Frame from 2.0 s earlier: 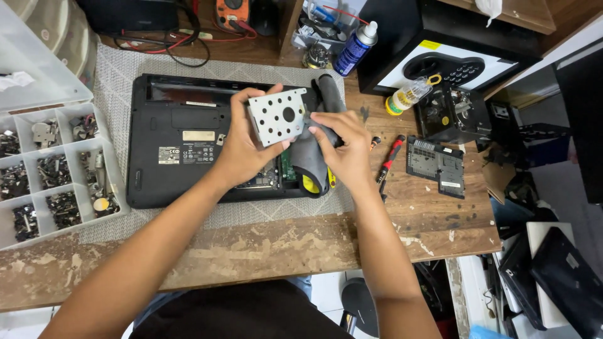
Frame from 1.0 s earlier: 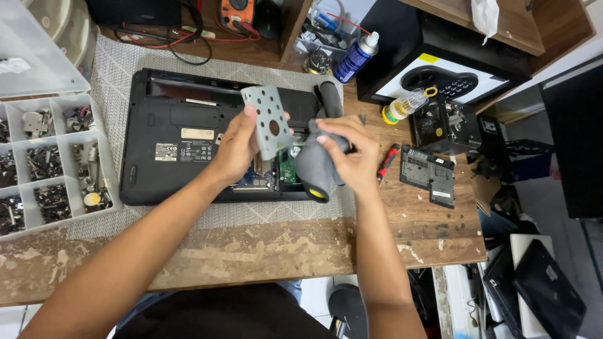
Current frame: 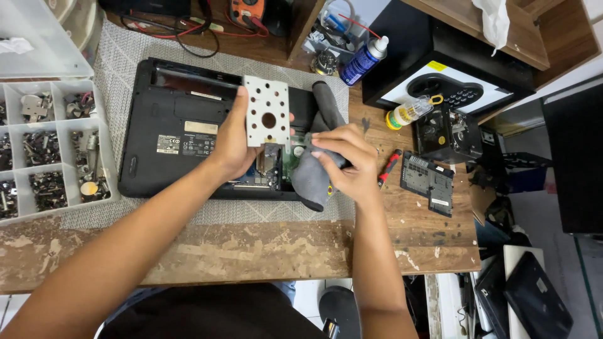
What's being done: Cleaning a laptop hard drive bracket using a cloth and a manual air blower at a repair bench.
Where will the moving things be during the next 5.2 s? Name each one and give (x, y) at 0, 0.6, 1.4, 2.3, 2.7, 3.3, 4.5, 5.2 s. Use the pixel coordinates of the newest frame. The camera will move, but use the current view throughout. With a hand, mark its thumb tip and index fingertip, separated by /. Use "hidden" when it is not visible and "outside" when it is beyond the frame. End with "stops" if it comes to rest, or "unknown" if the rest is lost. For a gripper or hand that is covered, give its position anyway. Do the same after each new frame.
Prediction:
perforated metal hard drive bracket: (268, 112) (283, 142) (281, 151) (284, 157) (283, 131) (289, 136) (291, 146) (287, 148)
left hand: (244, 89)/(277, 101) (280, 115)/(299, 148) (285, 116)/(299, 141) (290, 129)/(300, 158) (278, 102)/(301, 131) (298, 148)/(293, 105) (297, 173)/(303, 117) (294, 153)/(305, 124)
right hand: (313, 150)/(310, 144) (319, 132)/(317, 123) (292, 148)/(287, 147) (302, 135)/(305, 129) (317, 130)/(317, 124) (319, 143)/(322, 137) (323, 133)/(324, 128) (328, 130)/(333, 121)

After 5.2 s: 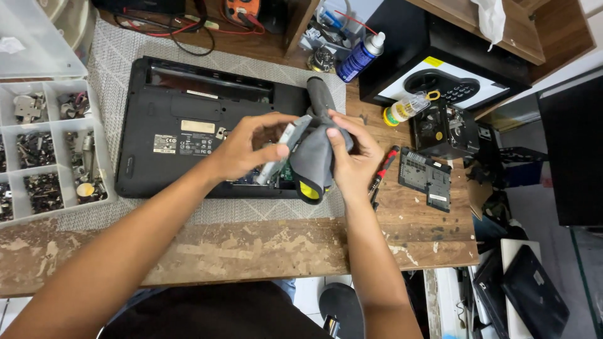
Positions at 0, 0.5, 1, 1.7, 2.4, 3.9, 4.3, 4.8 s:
perforated metal hard drive bracket: (285, 146) (279, 154) (278, 140) (276, 137) (277, 140) (282, 134) (275, 126) (271, 120)
gray and yellow microfiber cloth: (317, 143) (307, 144) (314, 141) (311, 142) (306, 142) stops
left hand: (293, 151)/(303, 122) (291, 134)/(313, 136) (288, 117)/(304, 133) (278, 109)/(303, 122) (291, 119)/(301, 114) (284, 114)/(303, 105) (269, 108)/(294, 93) (257, 103)/(280, 84)
right hand: (327, 128)/(332, 118) (307, 138)/(310, 131) (317, 126)/(318, 119) (301, 134)/(302, 127) (298, 135)/(299, 128) (287, 143)/(290, 136) (291, 138)/(295, 128) (301, 136)/(303, 129)

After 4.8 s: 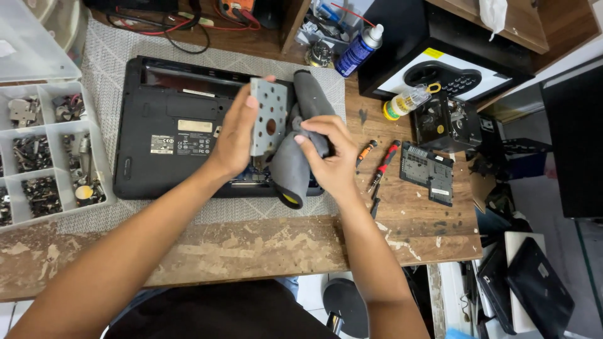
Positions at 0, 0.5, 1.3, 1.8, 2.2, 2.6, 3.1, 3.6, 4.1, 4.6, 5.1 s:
perforated metal hard drive bracket: (269, 118) (271, 125) (271, 124) (265, 120) (278, 132) (267, 119) (273, 122) (266, 108) (260, 108) (268, 119) (281, 131)
gray and yellow microfiber cloth: (301, 139) (297, 144) (290, 146) (290, 144) (295, 141) (293, 141) (291, 141) (296, 139) (302, 139) (293, 142) (303, 142)
left hand: (254, 101)/(277, 81) (262, 112)/(274, 83) (273, 115)/(273, 77) (259, 105)/(268, 72) (274, 120)/(293, 93) (249, 102)/(272, 77) (260, 108)/(277, 81) (234, 91)/(264, 75) (234, 88)/(247, 87) (256, 91)/(267, 90) (278, 109)/(287, 108)
right hand: (300, 134)/(301, 126) (282, 162)/(282, 154) (291, 155)/(293, 145) (295, 145)/(297, 137) (283, 139)/(288, 131) (276, 150)/(276, 143) (276, 157)/(273, 154) (296, 135)/(294, 127) (309, 139)/(312, 132) (284, 150)/(283, 145) (308, 132)/(310, 125)

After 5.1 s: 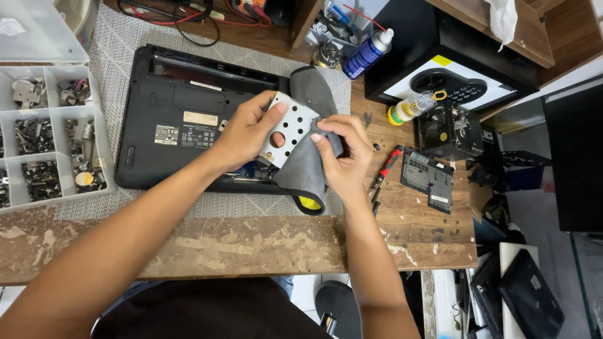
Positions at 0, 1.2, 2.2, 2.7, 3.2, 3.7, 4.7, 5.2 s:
perforated metal hard drive bracket: (287, 129) (289, 141) (291, 167) (292, 160) (285, 129) (268, 116) (278, 146) (282, 153)
gray and yellow microfiber cloth: (310, 141) (316, 134) (319, 128) (321, 129) (333, 138) (312, 141) (312, 138) (317, 135)
left hand: (286, 106)/(294, 106) (293, 119)/(298, 119) (303, 165)/(301, 138) (300, 153)/(295, 131) (288, 115)/(280, 106) (257, 86)/(278, 94) (297, 131)/(286, 110) (301, 143)/(293, 124)
right hand: (315, 131)/(318, 124) (323, 129)/(323, 121) (314, 142)/(313, 135) (319, 142)/(319, 138) (358, 128)/(357, 122) (319, 133)/(323, 118) (307, 134)/(311, 126) (314, 124)/(319, 116)

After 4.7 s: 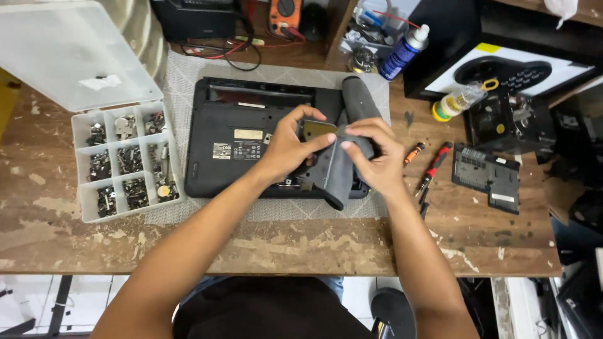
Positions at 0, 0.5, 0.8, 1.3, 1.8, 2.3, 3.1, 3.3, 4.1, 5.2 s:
perforated metal hard drive bracket: (318, 153) (321, 160) (315, 151) (300, 127) (309, 136) (303, 138) (312, 124) (315, 117) (293, 114) (304, 128)
gray and yellow microfiber cloth: (349, 143) (354, 140) (349, 141) (344, 149) (337, 147) (337, 146) (334, 138) (331, 134) (328, 133) (350, 127)
left hand: (334, 138)/(323, 119) (338, 149)/(330, 131) (331, 134)/(322, 123) (302, 101)/(291, 100) (326, 125)/(311, 110) (312, 114)/(297, 110) (319, 125)/(310, 99) (309, 118)/(328, 103) (263, 98)/(303, 98) (286, 106)/(313, 100)
right hand: (343, 140)/(346, 132) (351, 130)/(354, 121) (341, 139)/(343, 132) (336, 176)/(337, 167) (330, 148)/(333, 140) (329, 178)/(328, 170) (327, 132)/(328, 123) (325, 121)/(326, 112) (324, 120)/(330, 108) (363, 109)/(363, 98)

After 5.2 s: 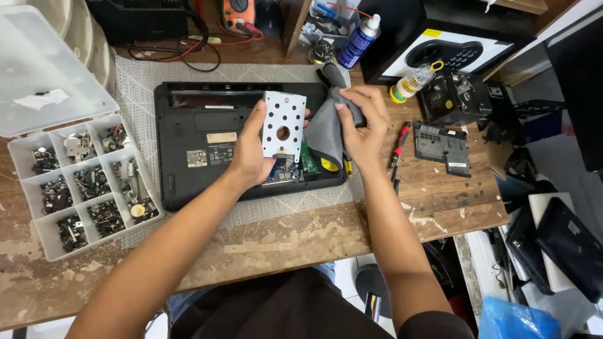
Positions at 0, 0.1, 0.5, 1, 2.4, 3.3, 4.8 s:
perforated metal hard drive bracket: (284, 125) (286, 126) (289, 132) (299, 132) (275, 116) (265, 108) (281, 107)
gray and yellow microfiber cloth: (330, 120) (330, 119) (319, 126) (319, 128) (315, 134) (321, 139) (337, 122)
left hand: (263, 105)/(288, 96) (267, 106)/(290, 97) (282, 117)/(297, 112) (303, 133)/(293, 96) (245, 100)/(278, 92) (259, 100)/(258, 91) (268, 103)/(273, 78)
right hand: (340, 100)/(340, 90) (340, 100)/(341, 89) (315, 115)/(318, 106) (311, 121)/(313, 112) (313, 128)/(310, 121) (316, 141)/(312, 135) (353, 104)/(354, 94)

